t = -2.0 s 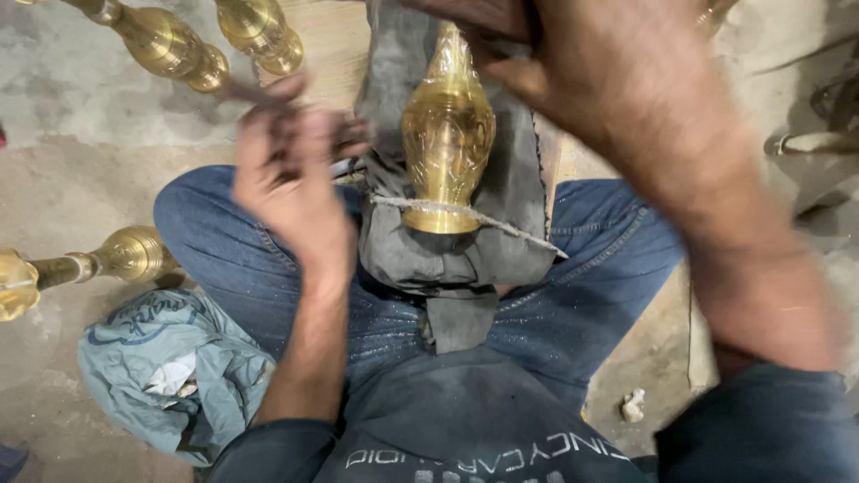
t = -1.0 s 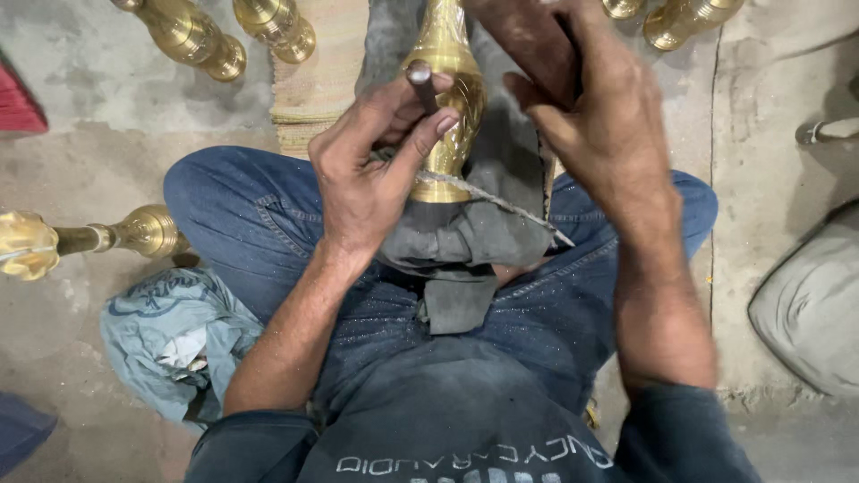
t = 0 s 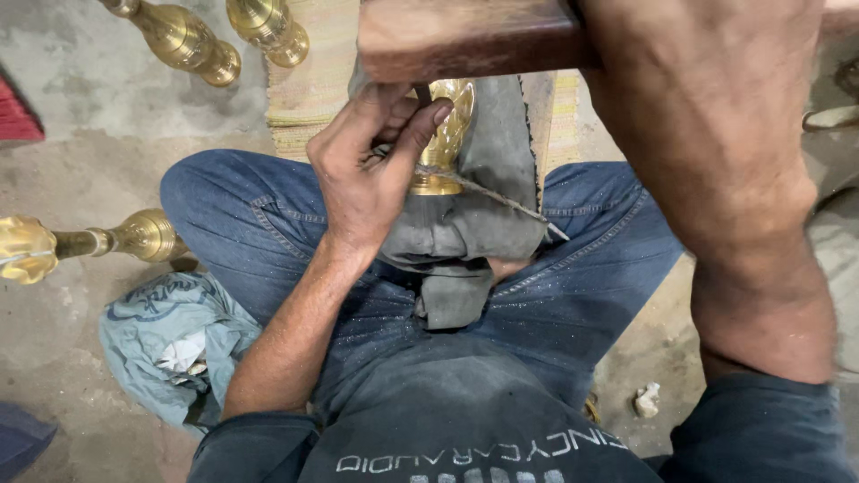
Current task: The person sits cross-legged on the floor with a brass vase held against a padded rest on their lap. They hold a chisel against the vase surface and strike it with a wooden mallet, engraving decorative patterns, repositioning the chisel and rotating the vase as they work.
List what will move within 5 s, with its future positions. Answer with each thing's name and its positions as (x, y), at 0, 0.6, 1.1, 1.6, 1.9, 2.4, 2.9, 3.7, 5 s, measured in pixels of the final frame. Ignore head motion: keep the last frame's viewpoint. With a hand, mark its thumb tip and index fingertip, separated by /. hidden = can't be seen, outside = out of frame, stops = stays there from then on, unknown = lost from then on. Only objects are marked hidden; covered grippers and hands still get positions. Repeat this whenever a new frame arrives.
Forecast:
dark metal chisel: (423, 94) (420, 85) (427, 109) (424, 101) (424, 90) (429, 89) (433, 89) (442, 93) hidden
wooden block mallet: (490, 35) (532, 22) (484, 52) (479, 43) (499, 33) (472, 53) (499, 36) (527, 34) (491, 58)
left hand: (442, 115)/(420, 84) (440, 114)/(417, 77) (442, 123)/(423, 96) (442, 119)/(420, 83) (443, 124)/(423, 86) (446, 123)/(430, 98) (447, 124)/(431, 99) (454, 127)/(438, 96) (449, 133)/(434, 105)
right hand: (613, 49)/(624, 16) (610, 60)/(619, 29) (608, 67)/(615, 33) (612, 70)/(616, 38) (611, 71)/(616, 39) (612, 68)/(613, 37) (608, 72)/(608, 36) (608, 74)/(603, 41) (613, 80)/(607, 45)

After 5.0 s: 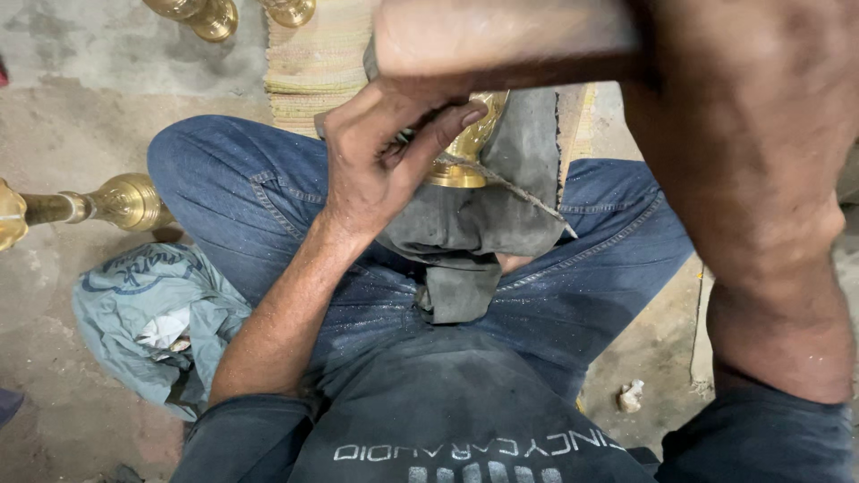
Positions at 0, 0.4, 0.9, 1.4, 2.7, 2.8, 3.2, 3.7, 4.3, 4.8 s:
dark metal chisel: hidden hidden (461, 86) hidden (460, 94) hidden hidden hidden (476, 108) (484, 108)
wooden block mallet: (523, 40) (522, 50) (563, 36) (525, 49) (550, 51) (520, 67) (521, 78) (507, 95) (646, 66) (573, 91)
left hand: (471, 119)/(458, 88) (470, 123)/(456, 93) (468, 124)/(456, 98) (466, 120)/(455, 97) (459, 131)/(455, 96) (458, 131)/(453, 100) (455, 139)/(450, 111) (437, 144)/(431, 119) (465, 139)/(460, 100) (474, 140)/(468, 100)
right hand: (652, 78)/(654, 40) (655, 83)/(655, 47) (660, 87)/(660, 52) (663, 89)/(662, 50) (667, 99)/(665, 59) (667, 100)/(665, 60) (669, 103)/(668, 64) (682, 112)/(685, 73) (685, 121)/(688, 81) (686, 122)/(688, 81)

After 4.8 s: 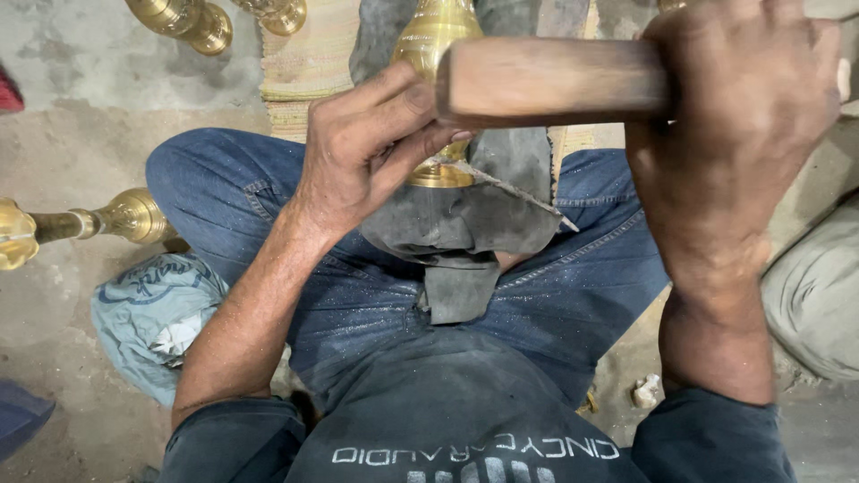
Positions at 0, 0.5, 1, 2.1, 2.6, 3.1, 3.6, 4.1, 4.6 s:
dark metal chisel: (470, 104) (478, 104) hidden (445, 110) (450, 114) (455, 117) outside (452, 62) (482, 95)
wooden block mallet: (564, 81) (687, 61) (573, 89) (568, 56) (542, 75) (564, 58) (495, 11) (610, 39) (605, 65)
left hand: (463, 137)/(453, 98) (459, 138)/(465, 90) (463, 143)/(470, 97) (456, 128)/(443, 85) (460, 130)/(454, 90) (455, 141)/(453, 111) outside (452, 106)/(445, 78) (469, 129)/(478, 77)
right hand: (683, 105)/(681, 63) (671, 106)/(674, 65) (668, 111)/(679, 62) (655, 107)/(685, 58) (686, 105)/(672, 55) (640, 107)/(639, 66) (442, 71)/outside (552, 74)/(614, 16) (637, 116)/(675, 79)

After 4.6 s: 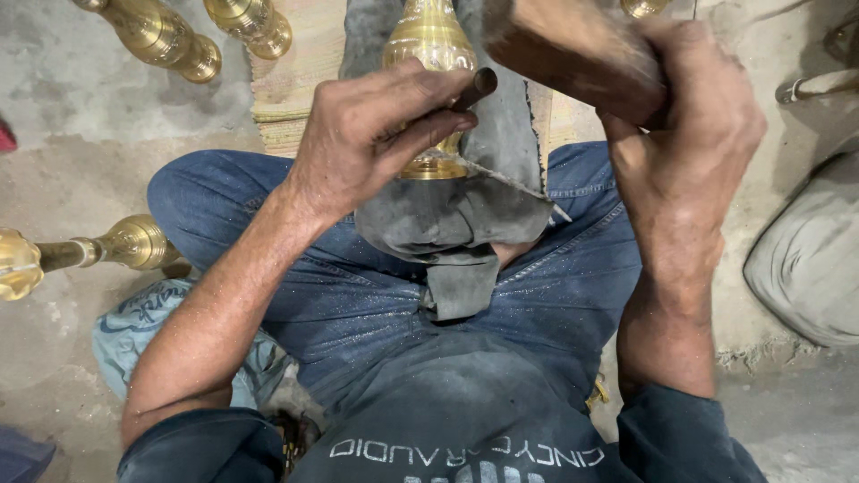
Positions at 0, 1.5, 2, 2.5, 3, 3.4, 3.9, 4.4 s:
dark metal chisel: (468, 94) (481, 85) (473, 97) (473, 95) (483, 83) (473, 99) (491, 87) (493, 86)
wooden block mallet: (580, 56) (665, 48) (568, 58) (582, 60) (690, 52) (574, 61) (613, 57) (723, 33)
left hand: (458, 128)/(463, 77) (469, 124)/(473, 73) (469, 126)/(468, 82) (468, 122)/(465, 79) (467, 121)/(468, 74) (470, 124)/(466, 82) (474, 123)/(480, 74) (475, 122)/(486, 71)
right hand: (615, 102)/(645, 63) (640, 92)/(663, 53) (648, 109)/(666, 59) (655, 102)/(683, 52) (625, 70)/(690, 17) (636, 91)/(661, 46) (633, 86)/(690, 25) (627, 66)/(657, 49)

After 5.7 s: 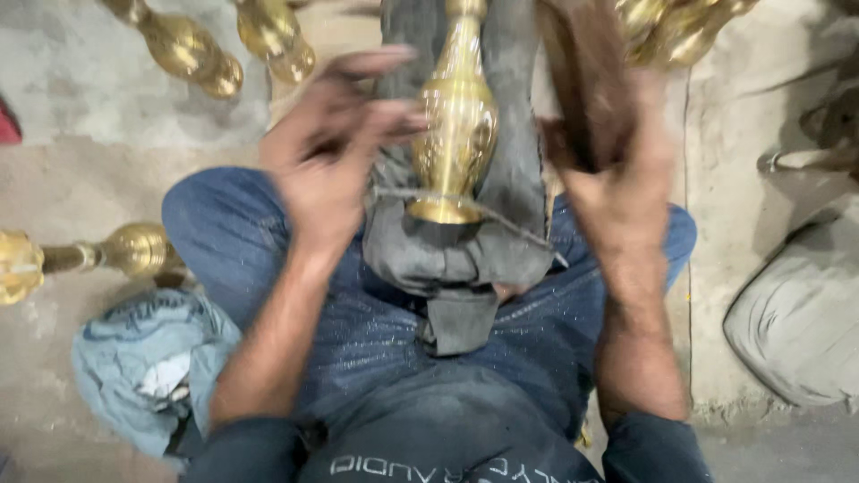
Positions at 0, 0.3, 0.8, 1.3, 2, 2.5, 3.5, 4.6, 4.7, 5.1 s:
dark metal chisel: (336, 137) (324, 183) (367, 103) (391, 111) (504, 114) (508, 108) (517, 109) (525, 116) stops
wooden block mallet: (591, 83) (466, 54) (477, 47) (481, 54) (593, 86) (588, 87) (684, 106) (609, 112) (638, 118) (624, 130)
left hand: (387, 118)/(387, 97) (342, 186)/(336, 165) (399, 130)/(381, 88) (423, 139)/(401, 92) (490, 152)/(495, 107) (494, 148)/(493, 105) (498, 149)/(511, 99) (494, 152)/(516, 103) (492, 151)/(516, 102) (496, 157)/(520, 103)
right hand: (540, 132)/(596, 80) (444, 149)/(498, 45) (457, 121)/(497, 57) (460, 127)/(501, 45) (617, 128)/(643, 89) (639, 134)/(654, 103) (617, 135)/(649, 125) (611, 146)/(644, 129) (615, 156)/(640, 130) (597, 161)/(646, 115)

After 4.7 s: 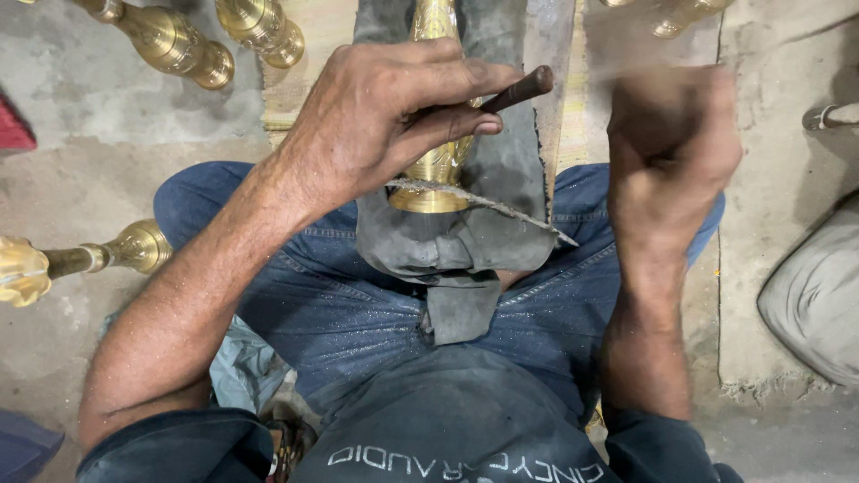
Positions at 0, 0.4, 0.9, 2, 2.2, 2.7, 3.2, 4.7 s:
dark metal chisel: (514, 91) (516, 95) (517, 98) (505, 108) (506, 110) (516, 106) (470, 45) (485, 63)
wooden block mallet: (651, 81) (637, 95) (705, 82) (598, 104) (596, 104) (640, 96) (609, 60) (605, 45)
left hand: (482, 131)/(503, 75) (486, 137)/(509, 75) (491, 134)/(516, 76) (483, 140)/(510, 86) (482, 138)/(513, 86) (483, 136)/(516, 85) (457, 98)/(471, 43) (472, 104)/(482, 49)
right hand: (626, 125)/(652, 94) (607, 131)/(661, 76) (626, 115)/(664, 106) (620, 128)/(647, 118) (618, 124)/(647, 116) (631, 134)/(661, 113) (644, 88)/(675, 59) (646, 82)/(683, 46)

